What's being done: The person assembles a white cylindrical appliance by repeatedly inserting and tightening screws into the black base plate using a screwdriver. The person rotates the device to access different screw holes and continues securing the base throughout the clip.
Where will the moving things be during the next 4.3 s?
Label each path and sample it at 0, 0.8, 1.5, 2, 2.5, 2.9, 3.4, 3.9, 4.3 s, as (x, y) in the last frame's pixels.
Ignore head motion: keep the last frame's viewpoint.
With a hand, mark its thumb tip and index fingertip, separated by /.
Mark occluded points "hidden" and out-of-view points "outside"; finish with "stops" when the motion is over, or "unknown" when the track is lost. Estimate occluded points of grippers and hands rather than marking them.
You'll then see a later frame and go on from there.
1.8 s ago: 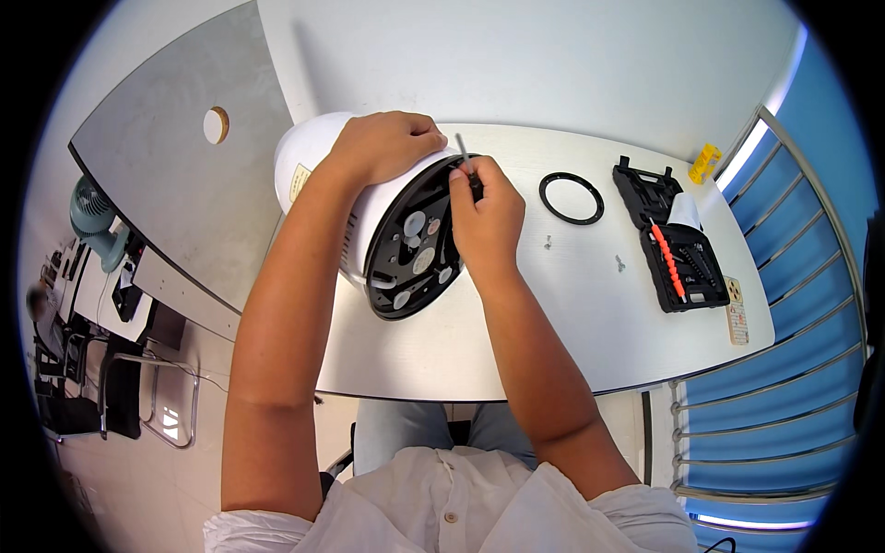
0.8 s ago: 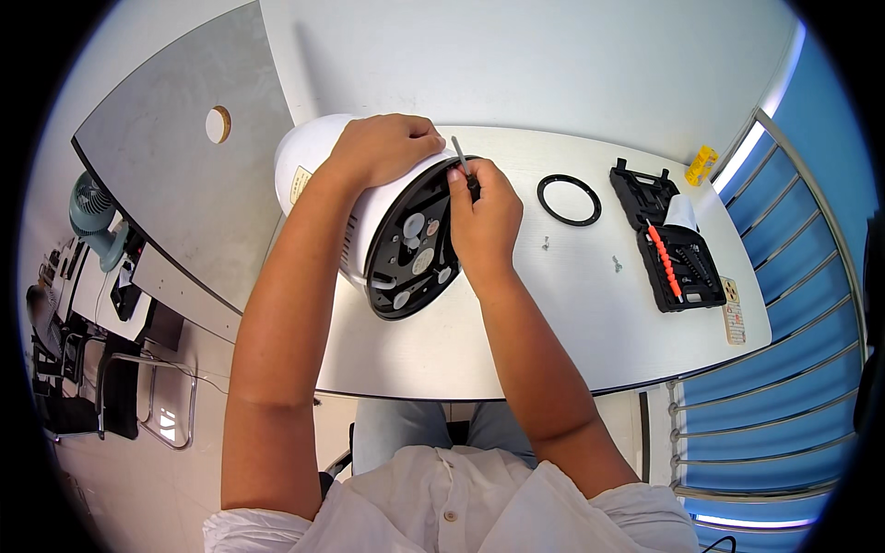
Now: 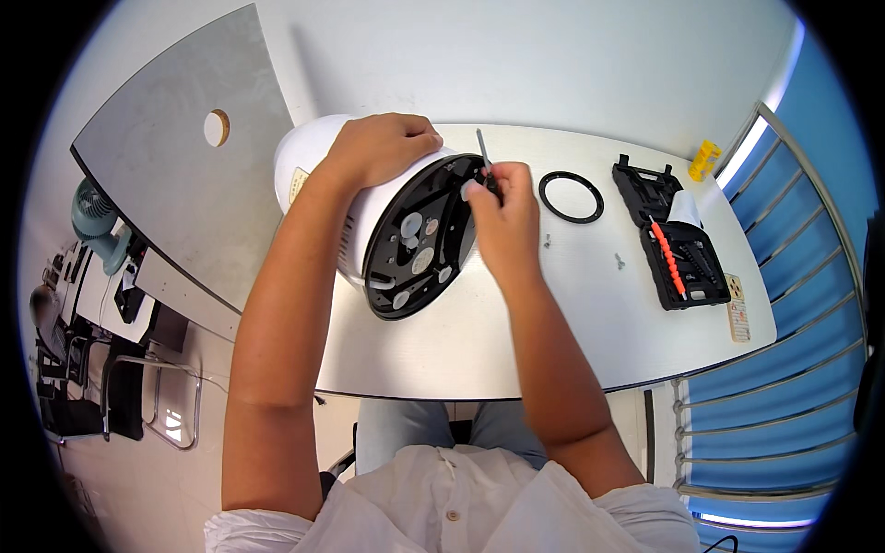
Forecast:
black-handled screwdriver: (489, 174) (502, 200) (497, 190) (494, 184) (496, 180) (500, 183) (499, 181) (497, 184) (495, 176)
right hand: (474, 185)/(484, 181) (507, 211)/(513, 200) (511, 204)/(515, 199) (494, 200)/(517, 195) (504, 183)/(516, 181) (506, 194)/(520, 181) (494, 193)/(514, 186) (491, 186)/(507, 202) (509, 185)/(518, 188)

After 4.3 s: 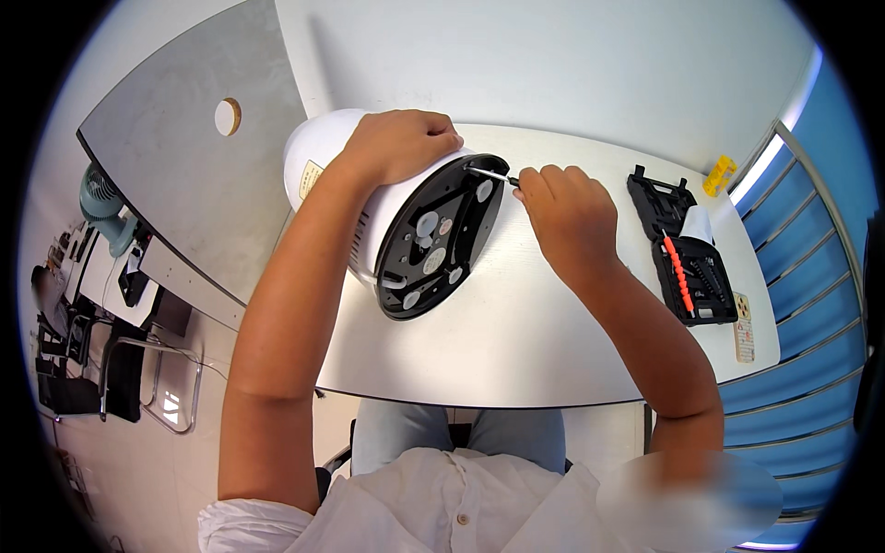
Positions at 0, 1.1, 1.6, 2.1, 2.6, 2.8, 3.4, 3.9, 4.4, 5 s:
right hand: (528, 191)/(537, 195) (514, 194)/(519, 206) (517, 194)/(532, 193) (512, 192)/(520, 203) (525, 192)/(531, 198) (516, 192)/(523, 199) (527, 194)/(539, 194) (516, 182)/(513, 206) (521, 197)/(533, 196) (515, 187)/(516, 207)

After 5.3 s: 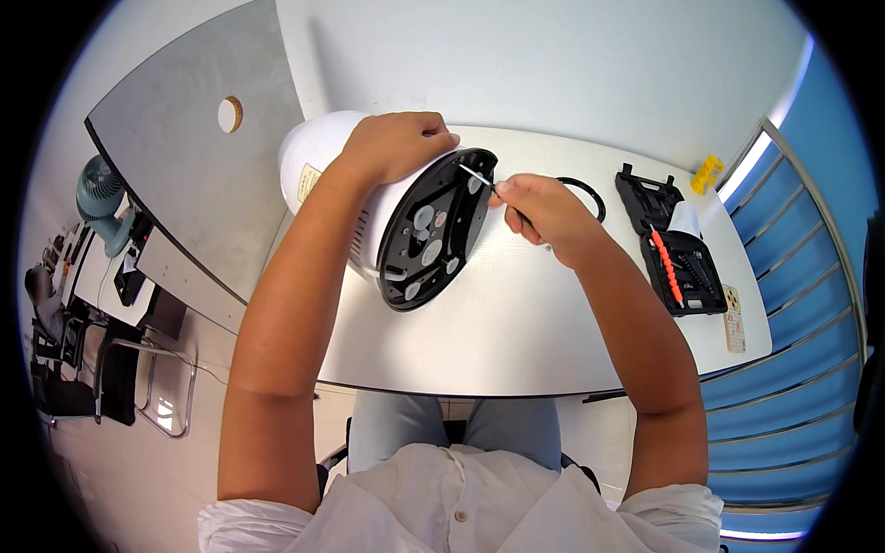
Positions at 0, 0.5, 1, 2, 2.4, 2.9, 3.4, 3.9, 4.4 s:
white cylindrical appliance with black base: (389, 209) (395, 205) (401, 202) (417, 208) (419, 202) (399, 217) (405, 198) stops
black-handled screwdriver: (498, 192) (566, 222) (550, 230) (561, 219) (562, 222) (559, 220) (487, 195) (431, 214) (429, 215)
left hand: (452, 139)/(435, 146) (456, 136)/(437, 144) (465, 130)/(448, 135) (461, 124)/(445, 135) (467, 108)/(437, 99) (404, 143)/(402, 124) (443, 128)/(427, 124) (443, 126)/(426, 127) (452, 133)/(434, 126)
right hand: (498, 191)/(501, 207) (560, 227)/(562, 229) (545, 236)/(554, 236) (556, 229)/(562, 233) (560, 231)/(564, 234) (552, 233)/(553, 234) (473, 201)/(472, 195) (436, 200)/(432, 196) (434, 200)/(428, 196)

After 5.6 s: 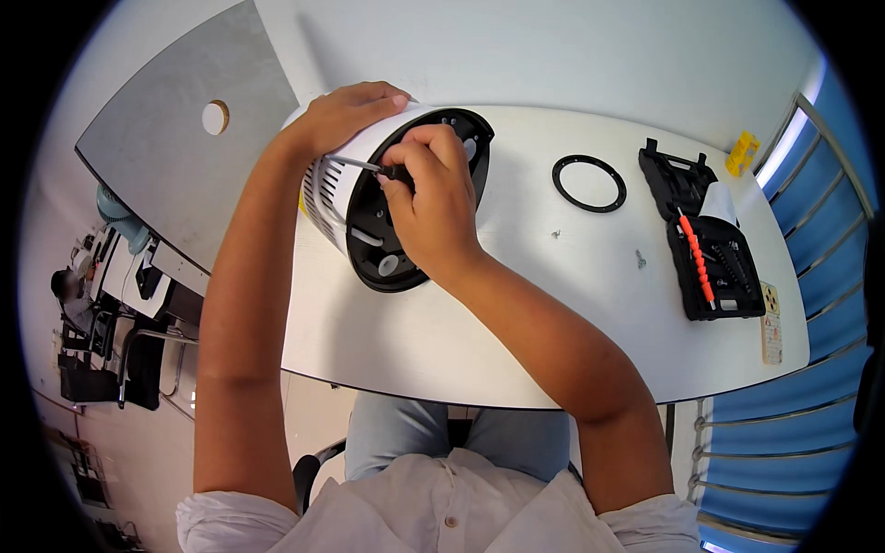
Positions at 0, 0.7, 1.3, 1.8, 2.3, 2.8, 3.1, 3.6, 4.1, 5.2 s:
black-handled screwdriver: (387, 170) (384, 165) (443, 142) (458, 195) (455, 189) (451, 193) (449, 191) (441, 199) (434, 195) (460, 189)
left hand: (399, 101)/(399, 105) (401, 98)/(401, 104) (404, 98)/(403, 103) (412, 101)/(406, 103) (410, 101)/(401, 105) (411, 100)/(401, 105) (410, 99)/(401, 104) (409, 104)/(400, 106) (409, 104)/(403, 108) (423, 110)/(413, 109)
right hand: (385, 178)/(391, 165) (378, 177)/(393, 159) (425, 150)/(431, 119) (477, 213)/(488, 200) (464, 204)/(482, 199) (461, 205)/(473, 195) (459, 204)/(471, 194) (459, 211)/(462, 206) (440, 209)/(461, 198) (472, 202)/(480, 195)

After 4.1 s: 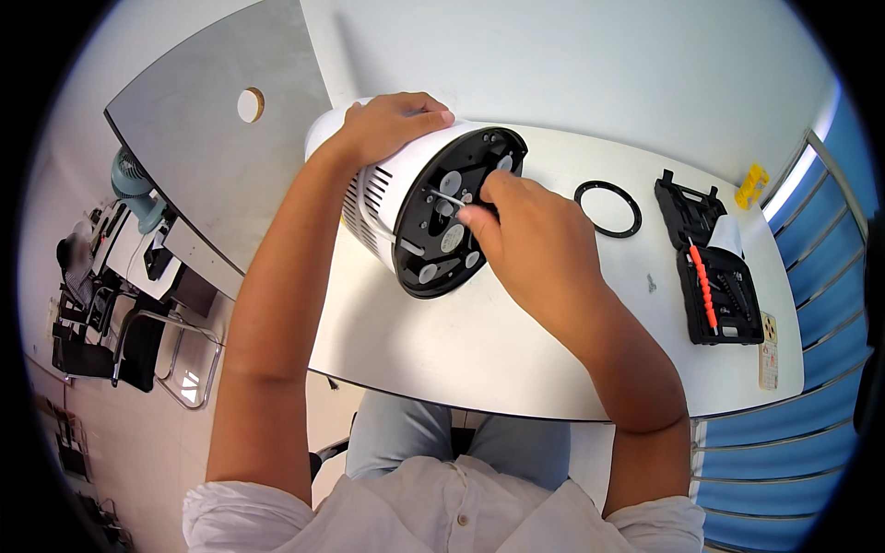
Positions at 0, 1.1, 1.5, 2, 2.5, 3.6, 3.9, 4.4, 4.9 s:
black-handled screwdriver: (473, 210) (496, 206) (495, 201) (500, 204) (499, 211) (481, 207) (479, 218) (469, 199) (472, 190)
right hand: (477, 223)/(499, 216) (506, 219)/(515, 213) (500, 213)/(510, 197) (505, 210)/(516, 213) (513, 222)/(517, 208) (477, 205)/(496, 209) (487, 231)/(493, 208) (486, 217)/(483, 194) (505, 201)/(500, 195)

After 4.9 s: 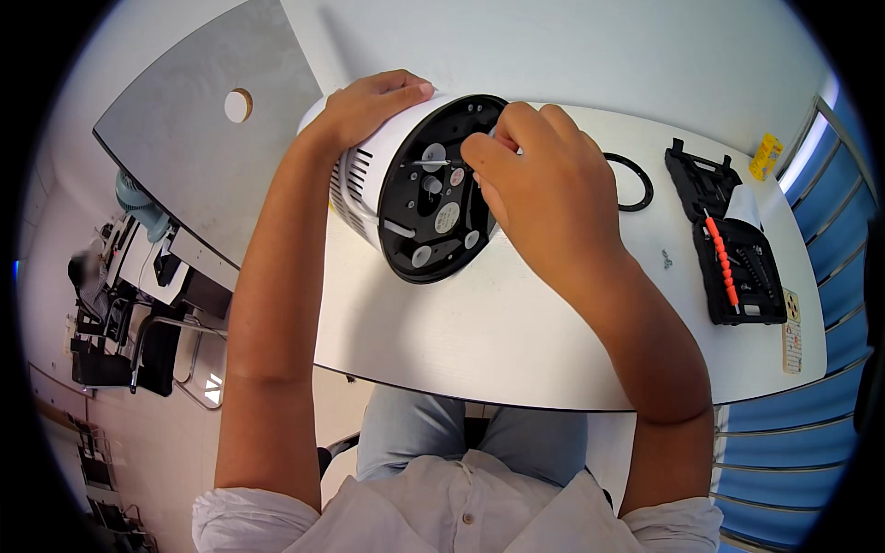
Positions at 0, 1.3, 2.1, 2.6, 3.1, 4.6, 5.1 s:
black-handled screwdriver: (456, 163) (497, 180) (519, 176) (511, 197) (459, 188) (468, 195) (459, 191)
left hand: (427, 92)/(422, 92) (453, 104)/(439, 97) (451, 104)/(439, 100) (452, 107)/(439, 98) (427, 97)/(423, 98) (419, 91)/(418, 100) (417, 94)/(418, 100)
right hand: (494, 173)/(486, 166) (544, 205)/(510, 171) (551, 193)/(548, 168) (529, 231)/(541, 192) (498, 217)/(499, 186) (476, 221)/(505, 204) (452, 210)/(505, 214)

